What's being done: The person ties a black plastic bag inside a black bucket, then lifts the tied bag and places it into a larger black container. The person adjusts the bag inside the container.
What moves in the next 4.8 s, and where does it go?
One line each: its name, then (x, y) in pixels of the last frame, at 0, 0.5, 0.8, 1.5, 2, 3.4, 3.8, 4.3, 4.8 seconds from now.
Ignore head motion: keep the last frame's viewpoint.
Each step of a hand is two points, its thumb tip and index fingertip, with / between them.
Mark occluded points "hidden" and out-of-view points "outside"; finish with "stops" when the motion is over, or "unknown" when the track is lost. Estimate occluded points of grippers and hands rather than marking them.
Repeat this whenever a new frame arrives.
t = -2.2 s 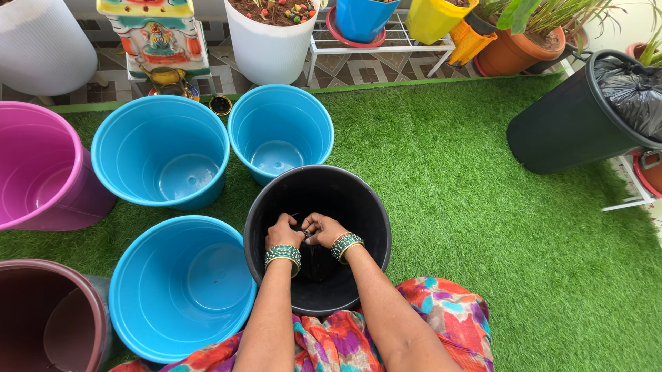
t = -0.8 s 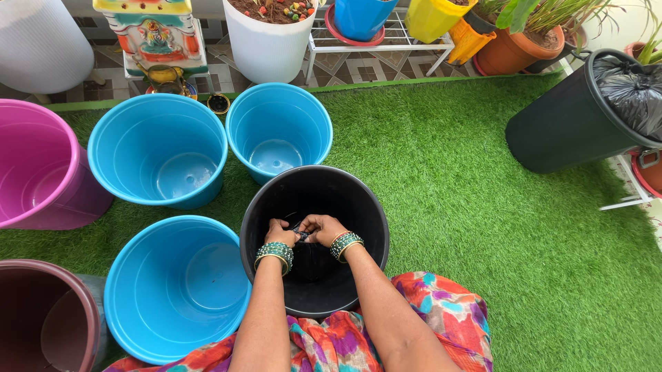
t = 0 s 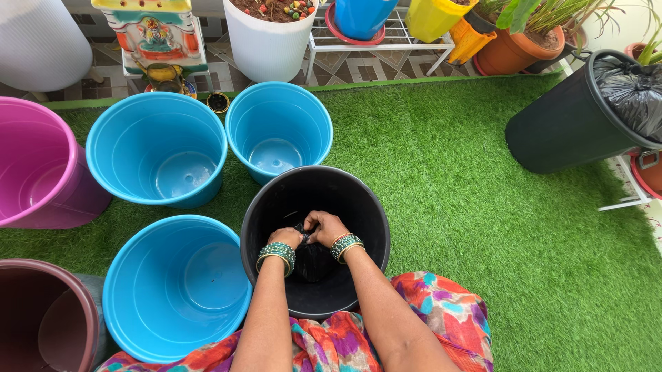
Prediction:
left hand: (301, 235)/(297, 236) (301, 236)/(292, 224) (302, 236)/(300, 235) (303, 234)/(299, 236) (301, 235)/(295, 229) (296, 224)/(295, 227) (289, 234)/(296, 231) (291, 248)/(287, 234) (305, 246)/(303, 236)

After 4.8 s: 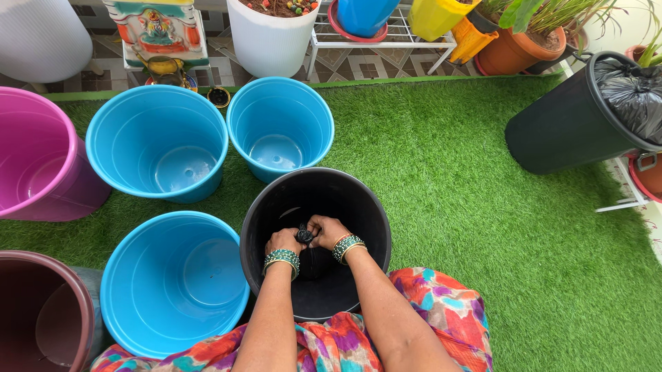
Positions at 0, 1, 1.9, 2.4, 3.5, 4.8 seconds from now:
black plastic bag: (311, 258) (315, 258) (337, 281) (336, 270) (329, 255) (323, 251)
left hand: (305, 244)/(303, 234) (314, 245)/(313, 232) (330, 256)/(326, 234) (337, 274)/(309, 212) (351, 264)/(299, 199) (335, 248)/(299, 196)
right hand: (311, 246)/(310, 232) (317, 245)/(317, 230) (344, 250)/(348, 229) (346, 240)/(355, 220) (333, 236)/(338, 216) (319, 235)/(327, 219)

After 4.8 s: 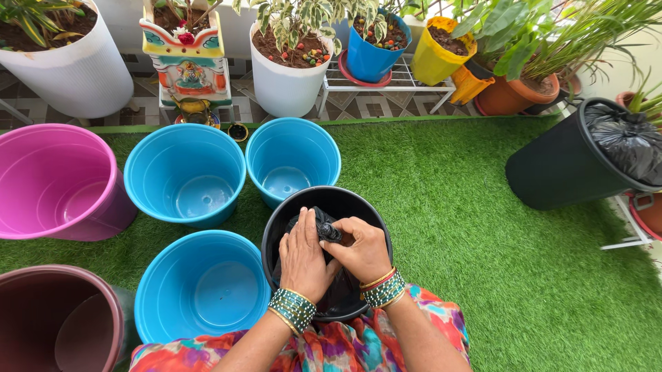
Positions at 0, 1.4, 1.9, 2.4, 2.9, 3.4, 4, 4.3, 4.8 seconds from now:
black plastic bag: (327, 258) (315, 232) (314, 213) (315, 216) (328, 175) outside outside outside outside
left hand: (338, 259)/(308, 208) (325, 252)/(317, 238) (320, 222)/(294, 217) (338, 211)/(298, 212) (328, 198)/(317, 157) (473, 97)/outside outside unknown

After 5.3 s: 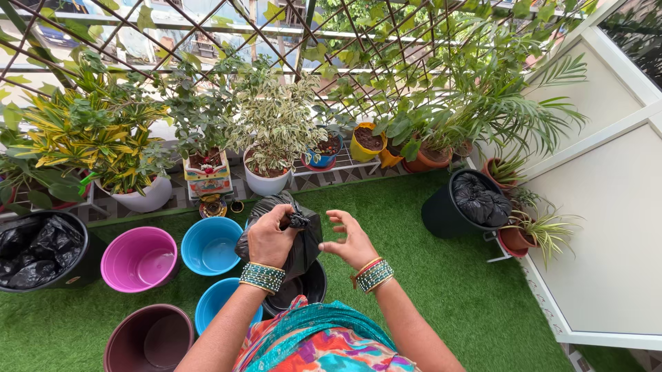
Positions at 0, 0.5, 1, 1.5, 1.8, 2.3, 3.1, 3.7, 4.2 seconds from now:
black plastic bag: (288, 240) (296, 242) (295, 238) (296, 239) (298, 240) (311, 240) (334, 238) (325, 231) (329, 234)
left hand: (299, 224)/(291, 210) (306, 223)/(297, 208) (308, 223)/(300, 208) (311, 224)/(303, 209) (315, 226)/(306, 211) (326, 226)/(316, 213) (352, 225)/(343, 211) (341, 219)/(334, 206) (347, 222)/(340, 208)
right hand: (321, 250)/(329, 213) (315, 271)/(327, 234) (313, 269)/(323, 240) (315, 267)/(325, 241) (318, 267)/(327, 240) (331, 264)/(333, 239) (351, 263)/(353, 238) (339, 261)/(348, 239) (341, 264)/(351, 243)

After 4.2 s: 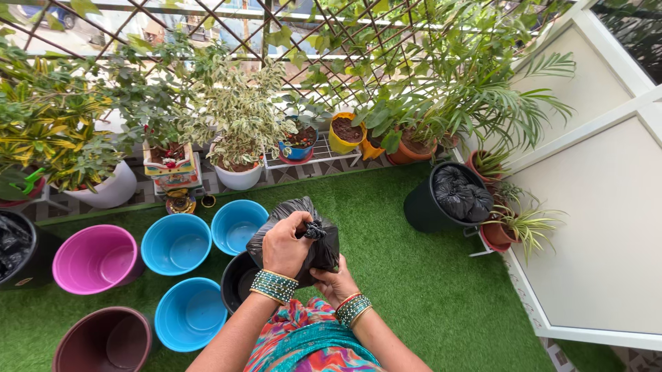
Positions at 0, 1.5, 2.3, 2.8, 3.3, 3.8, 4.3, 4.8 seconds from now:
black plastic bag: (299, 242) (356, 250) (350, 249) (387, 247) (414, 245) (432, 243) stops
left hand: (316, 232)/(309, 218) (380, 245)/(374, 234) (372, 247)/(367, 232) (413, 243)/(408, 229) (443, 242)/(439, 228) (461, 238)/(458, 226) stops
right hand: (312, 272)/(326, 248) (368, 274)/(372, 251) (368, 272)/(371, 257) (402, 268)/(403, 251) (427, 265)/(426, 250) (444, 262)/(441, 247) (444, 261)/(441, 247) (441, 268)/(441, 256)

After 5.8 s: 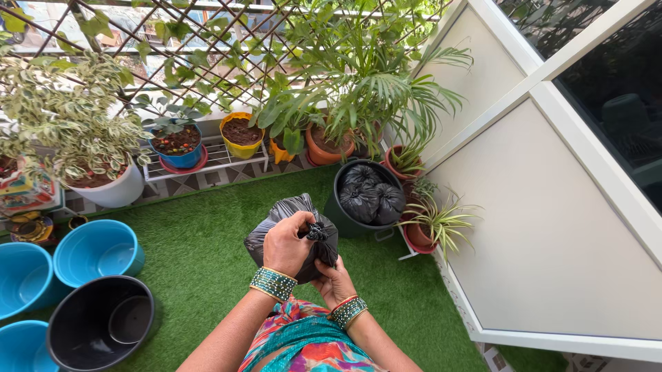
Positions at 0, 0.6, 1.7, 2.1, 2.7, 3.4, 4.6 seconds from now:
black plastic bag: (295, 238) (329, 233) (359, 224) (382, 216) (425, 213) (444, 189) (455, 171)
left hand: (314, 234)/(311, 221) (351, 231)/(351, 218) (380, 221)/(381, 210) (402, 212)/(403, 201) (449, 208)/(450, 197) (469, 185)/(473, 173) (480, 163)/(479, 153)
right hand: (318, 261)/(322, 247) (347, 258)/(350, 245) (374, 251)/(378, 243) (396, 240)/(399, 231) (436, 236)/(437, 228) (452, 216)/(453, 209) (466, 198)/(468, 190)

